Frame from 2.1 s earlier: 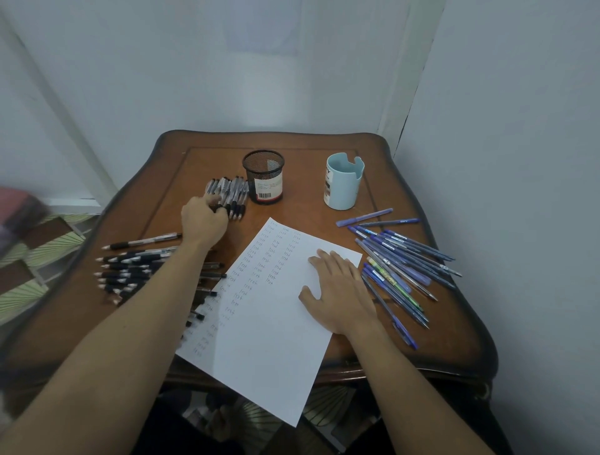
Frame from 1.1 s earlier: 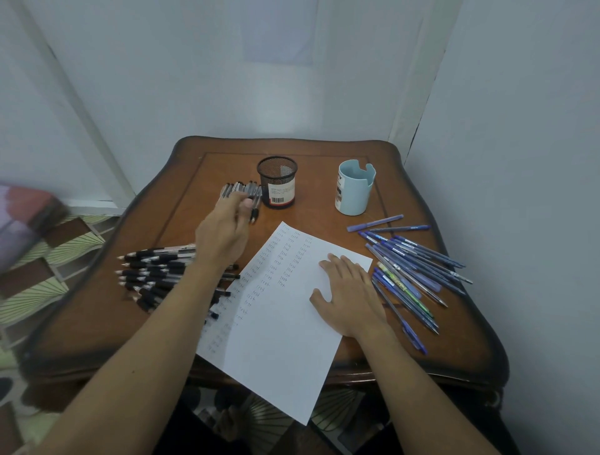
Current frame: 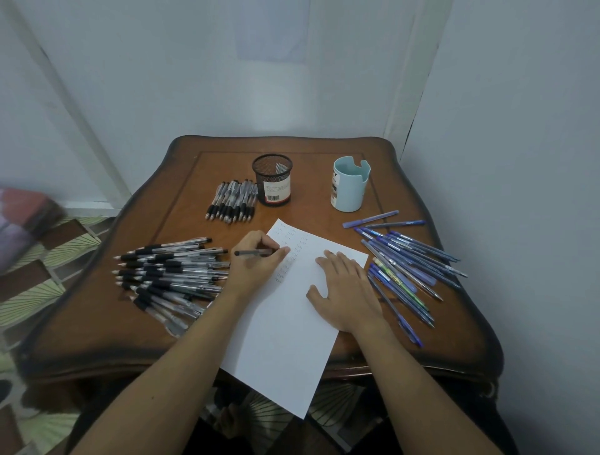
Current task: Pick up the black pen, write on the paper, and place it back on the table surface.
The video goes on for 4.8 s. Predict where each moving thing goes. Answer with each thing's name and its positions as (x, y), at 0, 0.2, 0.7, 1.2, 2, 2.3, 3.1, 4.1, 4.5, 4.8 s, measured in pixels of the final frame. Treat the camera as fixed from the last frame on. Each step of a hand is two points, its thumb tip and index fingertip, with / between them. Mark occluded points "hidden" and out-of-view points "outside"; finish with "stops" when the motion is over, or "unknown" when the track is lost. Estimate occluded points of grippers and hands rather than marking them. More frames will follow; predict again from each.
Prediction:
black pen with clear barrel: (257, 252) (253, 251) (253, 248) (257, 248) (260, 249) (261, 250) (259, 215) (223, 191) (213, 200) (213, 200)
left hand: (286, 250)/(277, 253) (282, 253)/(276, 254) (261, 266)/(254, 266) (261, 268)/(255, 266) (266, 270)/(260, 267) (266, 269)/(262, 267) (267, 215)/(264, 202) (224, 210)/(223, 194) (217, 214)/(224, 214) (208, 237)/(206, 241)

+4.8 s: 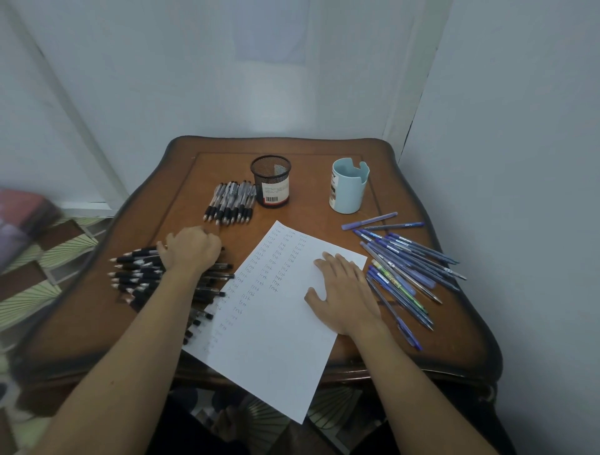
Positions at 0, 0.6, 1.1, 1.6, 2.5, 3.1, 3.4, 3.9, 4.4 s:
black pen with clear barrel: hidden (207, 245) (212, 237) (243, 236) (259, 254) (247, 255) (247, 257) stops
left hand: (205, 239)/(204, 243) (218, 248)/(218, 237) (218, 235)/(220, 238) (263, 224)/(248, 243) (289, 250)/(280, 257) (265, 270)/(251, 271) (259, 271)/(250, 272) stops

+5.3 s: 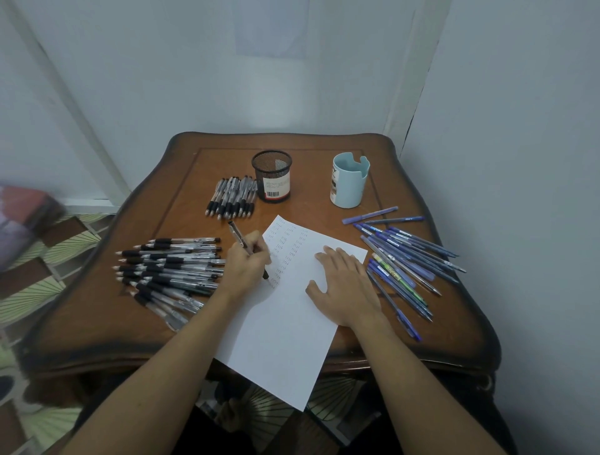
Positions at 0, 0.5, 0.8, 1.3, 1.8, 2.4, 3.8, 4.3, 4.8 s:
black pen with clear barrel: (247, 249) (262, 240) (252, 228) (218, 190) (218, 189) (212, 197) stops
black pen with clear barrel: hidden hidden hidden hidden hidden (233, 232) (260, 228) (253, 255) (241, 254)
left hand: (266, 261)/(264, 260) (262, 226)/(273, 235) (250, 214)/(266, 229) (213, 209)/(215, 196) (219, 208)/(220, 199) (240, 230)/(242, 233) (272, 222)/(284, 215) (285, 245)/(278, 254) (259, 267)/(252, 271)

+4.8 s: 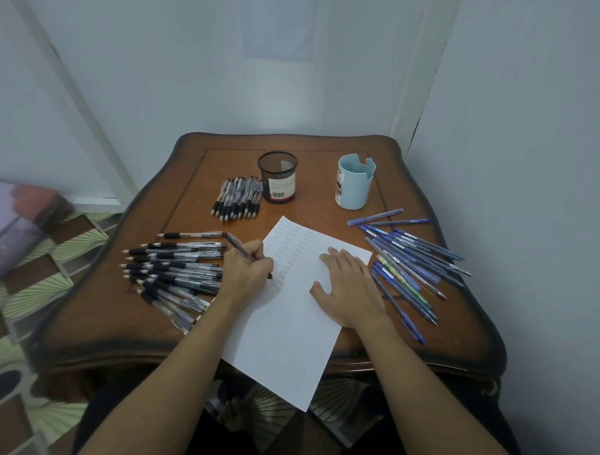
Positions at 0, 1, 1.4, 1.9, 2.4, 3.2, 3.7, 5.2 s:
black pen with clear barrel: (247, 254) (255, 253) (257, 256) (258, 254) (262, 246) (230, 194) (224, 189) (218, 198)
black pen with clear barrel: (191, 235) (191, 235) (191, 235) (191, 235) (191, 235) (191, 235) (191, 235) (245, 213)
left hand: (264, 268)/(257, 271) (263, 271)/(256, 271) (265, 273)/(258, 273) (267, 272)/(259, 272) (263, 231)/(273, 239) (234, 197)/(245, 217) (229, 214)/(232, 209) (258, 204)/(257, 225)

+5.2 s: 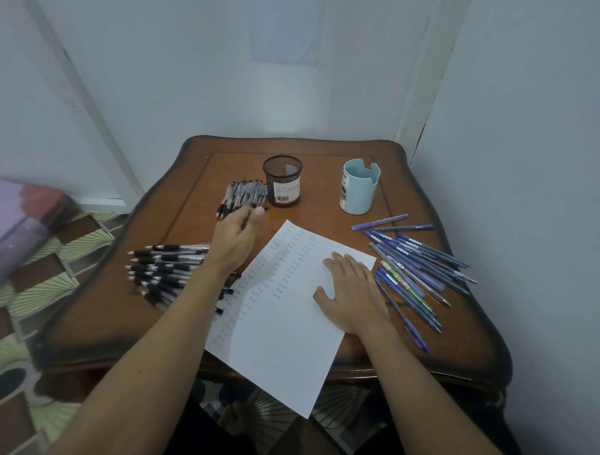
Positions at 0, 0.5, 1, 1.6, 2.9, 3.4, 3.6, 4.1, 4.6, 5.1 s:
black pen with clear barrel: (249, 217) (261, 233) (262, 262) (255, 258) (262, 263) (259, 260) (255, 259) (268, 250) (236, 198) (235, 188)
white sheet of paper: (282, 311) (282, 311) (282, 311) (282, 311) (282, 311) (282, 312) (281, 311) (283, 302) stops
left hand: (263, 208)/(261, 228) (274, 228)/(289, 222) (293, 264)/(287, 264) (265, 276)/(255, 278) (269, 280)/(261, 279) (271, 279)/(262, 278) (273, 264)/(278, 260) (279, 228)/(280, 240) (241, 199)/(245, 226) (241, 203)/(239, 202)
right hand: (315, 285)/(323, 258) (317, 285)/(323, 257) (315, 284)/(323, 257) (315, 284)/(323, 257) (317, 284)/(320, 257) (318, 288)/(311, 267) (316, 287)/(311, 266) (308, 286)/(312, 259) stops

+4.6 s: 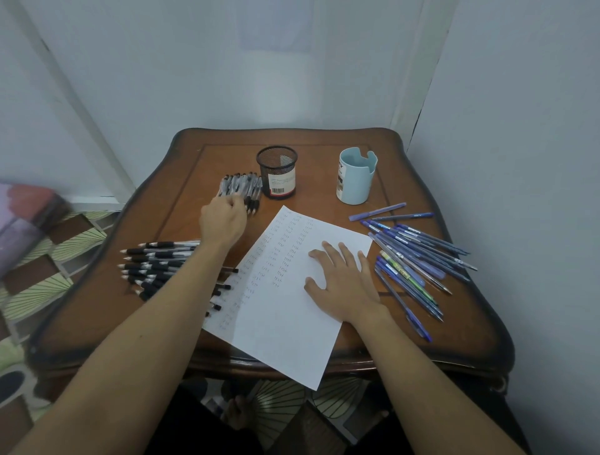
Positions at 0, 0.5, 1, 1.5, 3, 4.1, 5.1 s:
black pen with clear barrel: hidden hidden hidden (160, 246) (251, 250) (252, 253) (259, 257)
left hand: (235, 192)/(240, 219) (236, 196)/(233, 196) (235, 201)/(234, 194) (213, 239)/(210, 248) (266, 229)/(275, 234) (262, 268)/(254, 270) (267, 271)/(260, 273)

